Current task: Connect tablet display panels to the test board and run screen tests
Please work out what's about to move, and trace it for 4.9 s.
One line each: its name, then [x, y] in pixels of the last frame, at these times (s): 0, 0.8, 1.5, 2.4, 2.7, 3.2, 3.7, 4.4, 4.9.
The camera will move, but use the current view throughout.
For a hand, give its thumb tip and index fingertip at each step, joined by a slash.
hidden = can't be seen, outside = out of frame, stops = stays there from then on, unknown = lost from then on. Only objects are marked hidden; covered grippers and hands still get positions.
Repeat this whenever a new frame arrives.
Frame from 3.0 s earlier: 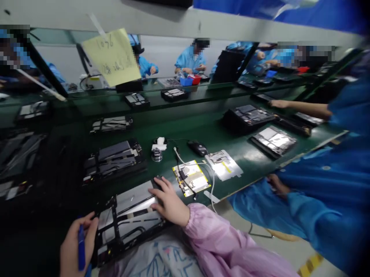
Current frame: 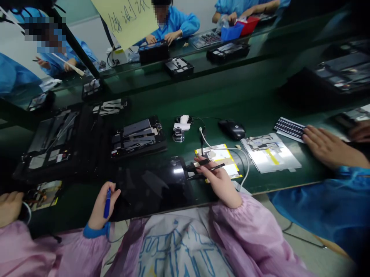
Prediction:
tablet display panel: [150, 185] [177, 189] stops
blue pen: [108, 203] [196, 163] [197, 166] [198, 167] [199, 168] [206, 182] [197, 181] stops
left hand: [122, 189]/[112, 194] [201, 159]/[198, 158] [198, 163]/[198, 162] [198, 163]/[200, 164] [199, 164]/[200, 163] [207, 176]/[205, 177] [194, 174]/[199, 176] [194, 175]/[198, 174] [194, 175]/[199, 173]
right hand: [200, 166]/[196, 158] [205, 168]/[203, 162] [204, 171]/[205, 162] [204, 171]/[203, 163] [204, 172]/[200, 162] [221, 168]/[212, 157] [216, 168]/[210, 165] [214, 175]/[206, 168] [212, 175]/[205, 169]

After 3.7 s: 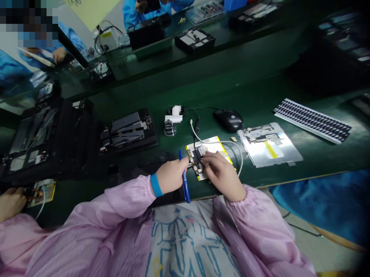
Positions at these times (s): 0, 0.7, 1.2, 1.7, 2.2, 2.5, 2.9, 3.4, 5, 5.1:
tablet display panel: [139, 167] [139, 167] [139, 167] [139, 167] [139, 167] [134, 195] [127, 198] [127, 198] [128, 200] [131, 198]
blue pen: [184, 178] [185, 179] [185, 179] [170, 175] [107, 184] [109, 185] [99, 187] [100, 191] [97, 195] [98, 194]
left hand: [182, 171]/[186, 174] [181, 172]/[186, 171] [182, 172]/[187, 169] [176, 169]/[171, 169] [114, 179]/[108, 181] [114, 181]/[107, 183] [106, 175]/[101, 181] [106, 177]/[104, 183] [98, 178]/[104, 182] [100, 176]/[106, 181]
right hand: [205, 164]/[199, 161] [202, 171]/[195, 164] [200, 171]/[194, 165] [198, 171]/[195, 165] [198, 160]/[199, 149] [197, 162]/[200, 153] [162, 196]/[156, 185] [150, 197]/[144, 186] [159, 181]/[160, 183] unknown

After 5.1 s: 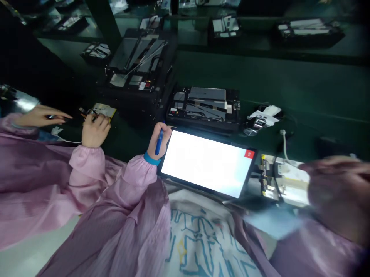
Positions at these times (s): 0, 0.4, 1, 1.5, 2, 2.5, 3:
clear protective film: [242, 180] [232, 187] [218, 197] [204, 181] [214, 172] [260, 148] hidden
left hand: [174, 126]/[169, 134] [170, 125]/[170, 121] [176, 133]/[167, 134] [174, 134]/[166, 133] [174, 132]/[166, 131] [173, 132]/[166, 132] [173, 133]/[165, 134]

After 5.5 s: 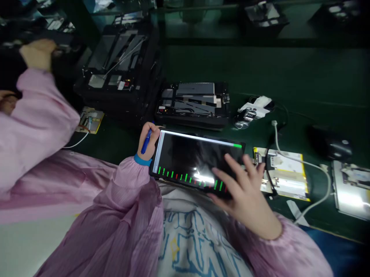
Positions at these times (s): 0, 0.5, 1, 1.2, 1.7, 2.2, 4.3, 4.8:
tablet display panel: [197, 162] [197, 160] [194, 158] [194, 156] [188, 153] [188, 153] [195, 162] [194, 160]
blue pen: [147, 141] [148, 141] [145, 137] [143, 135] [147, 130] [148, 131] [139, 130] hidden
white USB cable: [315, 166] [315, 166] [282, 122] [280, 114] [350, 168] [353, 172] [324, 171] [328, 169]
left hand: [158, 130]/[155, 133] [158, 129]/[155, 134] [158, 125]/[152, 128] [160, 123]/[152, 126] [167, 120]/[153, 123] [167, 122]/[154, 123] [158, 128]/[145, 111] [164, 125]/[157, 119]
right hand: [212, 189]/[215, 170] [200, 189]/[191, 179] [278, 129]/[281, 128] [278, 119]/[277, 123] [263, 164]/[253, 171] [257, 164]/[248, 171] [244, 178]/[241, 174] [246, 178]/[238, 173]

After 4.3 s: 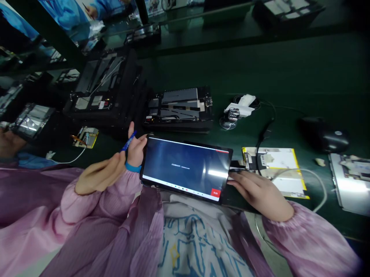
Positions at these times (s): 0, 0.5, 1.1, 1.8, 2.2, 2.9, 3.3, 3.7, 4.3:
white USB cable: [306, 171] [311, 169] [310, 169] [315, 165] stops
black USB adapter cable: [257, 152] [257, 152] [257, 152] [257, 152] [254, 153] [242, 145] [242, 145] [242, 146] [240, 149]
left hand: [146, 139]/[134, 124] [150, 136]/[145, 130] [150, 137]/[144, 133] [148, 136]/[143, 131] [148, 135]/[144, 132] [151, 134]/[142, 133] [150, 134]/[142, 134] [151, 135]/[144, 135] [151, 138]/[144, 137]
right hand: [230, 182]/[227, 178] [232, 182]/[226, 177] [237, 187]/[232, 174] [264, 178]/[279, 185] [267, 184]/[276, 188] [236, 179]/[241, 179] [235, 178]/[241, 180] [231, 177]/[240, 180] [230, 183]/[227, 179]

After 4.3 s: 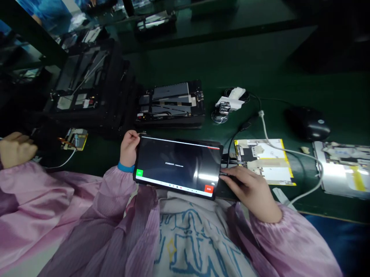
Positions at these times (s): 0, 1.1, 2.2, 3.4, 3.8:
black USB adapter cable: [231, 142] [245, 157] stops
left hand: [142, 137]/[135, 137] [142, 139]/[134, 138] [141, 143]/[136, 140] [138, 142]/[134, 140] [134, 141]/[129, 140]
right hand: [222, 177]/[220, 173] [274, 155]/[281, 163] [190, 193]/[185, 182] [212, 161]/[216, 144] [222, 147]/[221, 141]

